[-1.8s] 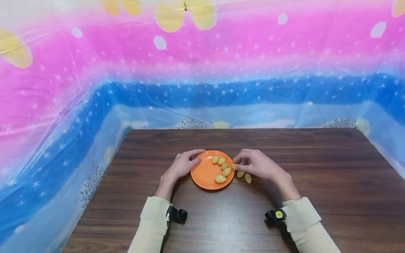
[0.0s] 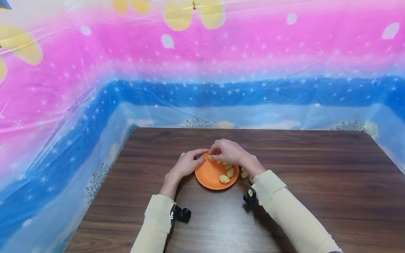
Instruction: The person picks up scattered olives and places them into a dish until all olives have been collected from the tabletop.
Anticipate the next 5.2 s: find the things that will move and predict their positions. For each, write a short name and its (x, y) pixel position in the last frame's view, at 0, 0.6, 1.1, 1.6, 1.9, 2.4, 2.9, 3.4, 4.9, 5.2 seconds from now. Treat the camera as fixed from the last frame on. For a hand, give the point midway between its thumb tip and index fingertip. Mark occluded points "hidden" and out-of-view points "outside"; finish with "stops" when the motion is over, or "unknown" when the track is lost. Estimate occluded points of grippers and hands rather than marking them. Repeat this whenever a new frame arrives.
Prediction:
yellow-green olive: (251, 181) (251, 181) (251, 181) (251, 181) (251, 181) (251, 181) (251, 181) (253, 179) (251, 175) (247, 172)
right hand: (206, 156) (211, 154) (222, 157) (228, 160) (233, 162) (239, 167) (243, 171) (245, 176) (246, 172) (242, 169)

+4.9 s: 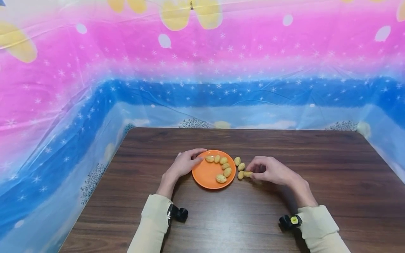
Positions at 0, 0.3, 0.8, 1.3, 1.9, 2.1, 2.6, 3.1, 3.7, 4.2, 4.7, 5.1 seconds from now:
yellow-green olive: (248, 174) (244, 171) (238, 169) (230, 167) (217, 163) (212, 164) (206, 165) (205, 167) (207, 178) stops
right hand: (242, 171) (238, 168) (233, 166) (225, 165) (212, 162) (208, 162) (201, 164) (201, 165) (217, 164) (226, 165) (231, 167) (235, 168)

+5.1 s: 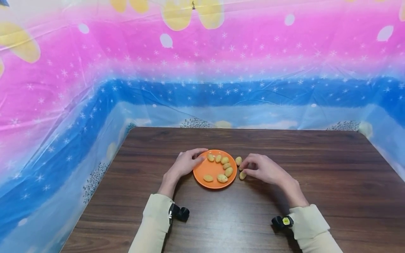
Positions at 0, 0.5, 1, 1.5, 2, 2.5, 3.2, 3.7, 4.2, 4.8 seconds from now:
yellow-green olive: (243, 175) (243, 175) (243, 175) (243, 173) (240, 170) (231, 165) (218, 163) (210, 162) stops
right hand: (236, 168) (236, 171) (237, 172) (237, 169) (234, 167) (225, 163) (213, 161) (206, 161) (204, 161) (215, 158)

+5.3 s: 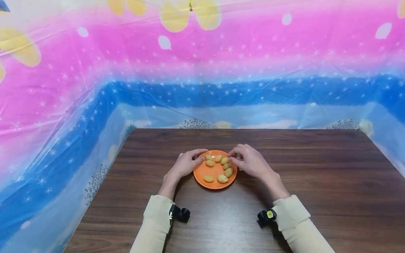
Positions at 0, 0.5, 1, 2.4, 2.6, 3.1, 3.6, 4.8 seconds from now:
yellow-green olive: (241, 167) (241, 167) (242, 167) (241, 163) (238, 163) (227, 165) (221, 166) (216, 167)
right hand: (224, 157) (232, 158) (235, 162) (235, 161) (232, 162) (222, 163) (215, 163) (210, 164)

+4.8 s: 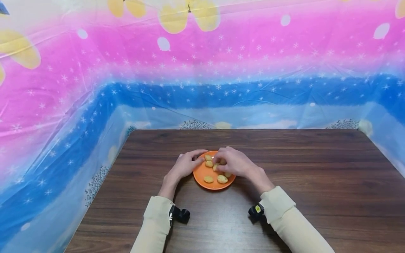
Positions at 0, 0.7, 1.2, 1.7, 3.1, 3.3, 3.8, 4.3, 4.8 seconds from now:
yellow-green olive: (238, 161) (238, 161) (238, 161) (238, 161) (241, 163) (241, 162) (239, 161) (235, 161) (228, 164)
right hand: (210, 165) (222, 157) (232, 155) (233, 158) (235, 161) (235, 161) (234, 159) (229, 160) (223, 162)

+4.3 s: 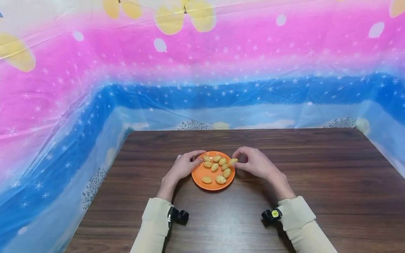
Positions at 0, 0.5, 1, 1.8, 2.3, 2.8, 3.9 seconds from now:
yellow-green olive: (234, 162) (226, 164) (218, 166) (213, 171) stops
right hand: (227, 160) (221, 162) (213, 165) (208, 170) (208, 169) (220, 164) (252, 159)

